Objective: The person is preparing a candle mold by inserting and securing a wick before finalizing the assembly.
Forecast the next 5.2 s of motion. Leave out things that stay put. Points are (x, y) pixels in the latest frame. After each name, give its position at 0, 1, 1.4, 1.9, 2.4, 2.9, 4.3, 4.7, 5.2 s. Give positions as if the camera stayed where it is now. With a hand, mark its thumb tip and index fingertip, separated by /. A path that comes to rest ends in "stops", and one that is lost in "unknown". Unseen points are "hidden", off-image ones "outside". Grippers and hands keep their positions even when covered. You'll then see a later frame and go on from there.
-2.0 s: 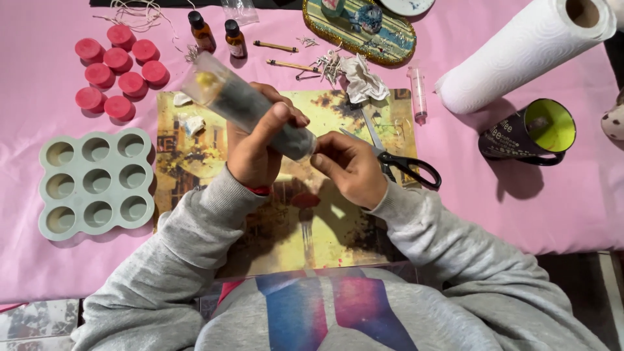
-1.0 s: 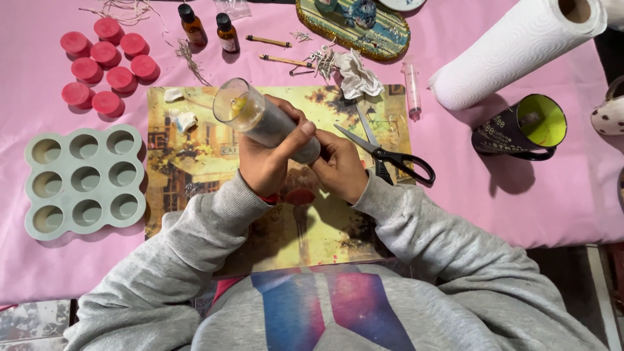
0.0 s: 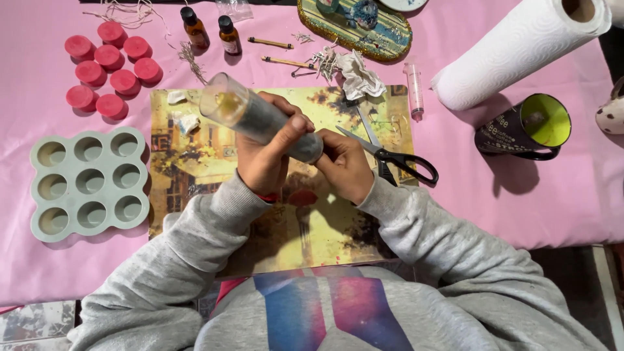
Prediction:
clear cylindrical candle mold with gray candle: (261, 119) (260, 116) (256, 114) (245, 106) (274, 133) (273, 141) (286, 151) stops
left hand: (302, 117)/(288, 107) (298, 115)/(284, 109) (296, 114)/(283, 105) (260, 92)/(262, 92) (255, 94)/(284, 111) (266, 107)/(281, 119) (281, 116)/(294, 127) stops
right hand: (307, 152)/(303, 155) (304, 153)/(303, 160) (304, 153)/(303, 159) (311, 153)/(313, 150) (317, 184)/(321, 185) (322, 185)/(319, 200) (344, 178)/(344, 189) (357, 175)/(354, 184) (361, 175)/(355, 183)

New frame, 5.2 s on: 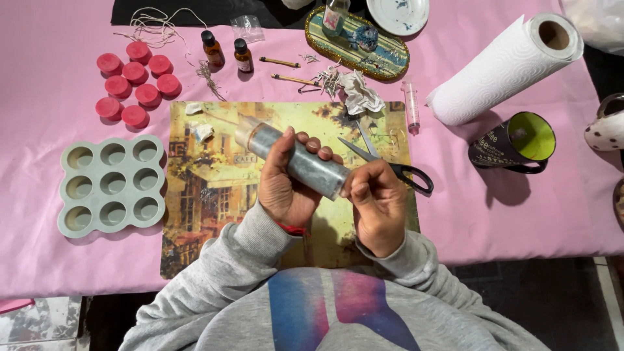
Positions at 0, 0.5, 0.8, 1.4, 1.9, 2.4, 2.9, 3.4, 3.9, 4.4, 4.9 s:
clear cylindrical candle mold with gray candle: (292, 158) (287, 155) (281, 153) (277, 152) (285, 156) (288, 158) (289, 157) (321, 176) (325, 176) (329, 191) (322, 196)
left hand: (287, 132)/(298, 138) (277, 127)/(292, 135) (273, 125)/(289, 134) (291, 136)/(291, 136) (309, 142)/(300, 142) (316, 143)/(304, 144) (337, 156)/(316, 151) (335, 182)/(327, 161) (320, 184)/(320, 156) (324, 195)/(327, 172) (317, 202)/(320, 181)
right hand: (358, 180)/(354, 188) (326, 196)/(338, 197) (328, 178)/(333, 178) (335, 177)/(329, 181) (323, 179)/(320, 183) (327, 184)/(326, 187) (318, 182)/(317, 183) (355, 181)/(351, 168) (345, 175)/(344, 175) (348, 196)/(347, 185) (338, 201)/(350, 191)

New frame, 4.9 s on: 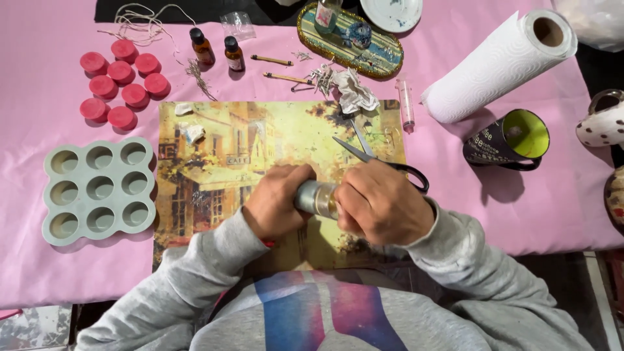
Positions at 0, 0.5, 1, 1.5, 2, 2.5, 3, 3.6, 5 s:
clear cylindrical candle mold with gray candle: (318, 198) (298, 169) (294, 169) (293, 171) (286, 166) stops
wooden wick holder stick with black bands: (288, 78) (288, 78) (299, 81) (302, 134) stops
thin metal needle tool: (303, 89) (313, 97) (324, 107) (335, 116) (325, 151) (329, 151) (305, 142) (333, 141) (303, 157)
left hand: (312, 204)/(315, 183) (303, 182)/(294, 156) (294, 188)/(290, 157) (298, 186)/(287, 151) (287, 166)/(275, 148) (282, 164)/(273, 148) (277, 161)/(271, 146) (281, 166)/(270, 142) (278, 162)/(271, 147)
right hand: (334, 204)/(346, 193) (297, 91)/(306, 87) (321, 72)/(320, 68) (347, 106)/(356, 97) (335, 147)/(324, 143) (339, 148)/(329, 147) (324, 147)/(316, 146) (324, 158)/(316, 140) (314, 157)/(326, 159)

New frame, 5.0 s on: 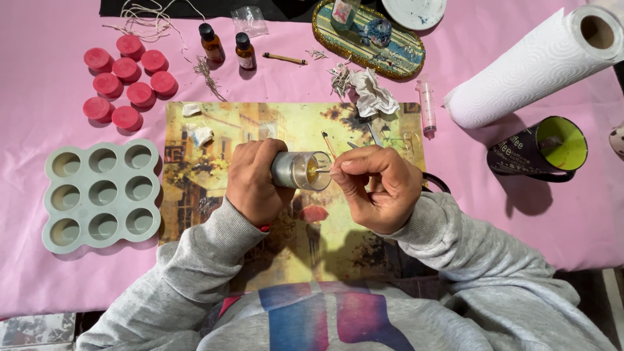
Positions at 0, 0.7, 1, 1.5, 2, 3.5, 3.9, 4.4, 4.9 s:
right hand: (335, 169)/(349, 172) (349, 167)/(359, 168) (337, 162)/(351, 163) (336, 166)/(349, 166) (336, 163)/(350, 164) (326, 175)/(335, 178) (348, 177)/(360, 179) (341, 171)/(353, 171) (339, 173)/(351, 172)

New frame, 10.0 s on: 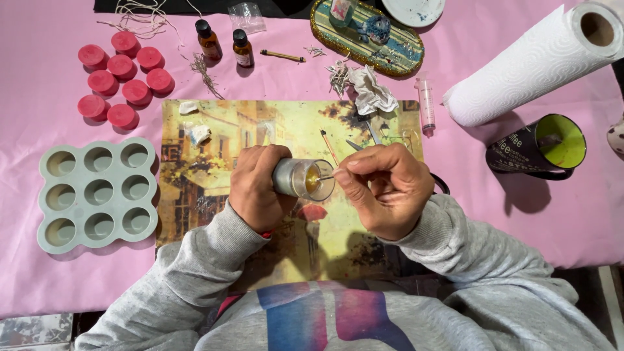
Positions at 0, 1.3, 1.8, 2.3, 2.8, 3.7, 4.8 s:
right hand: (342, 172)/(357, 172) (341, 171)/(357, 170) (338, 173)/(352, 172) (337, 172)/(351, 173) (336, 173)/(350, 174) (338, 172)/(351, 171) (337, 180)/(350, 185)

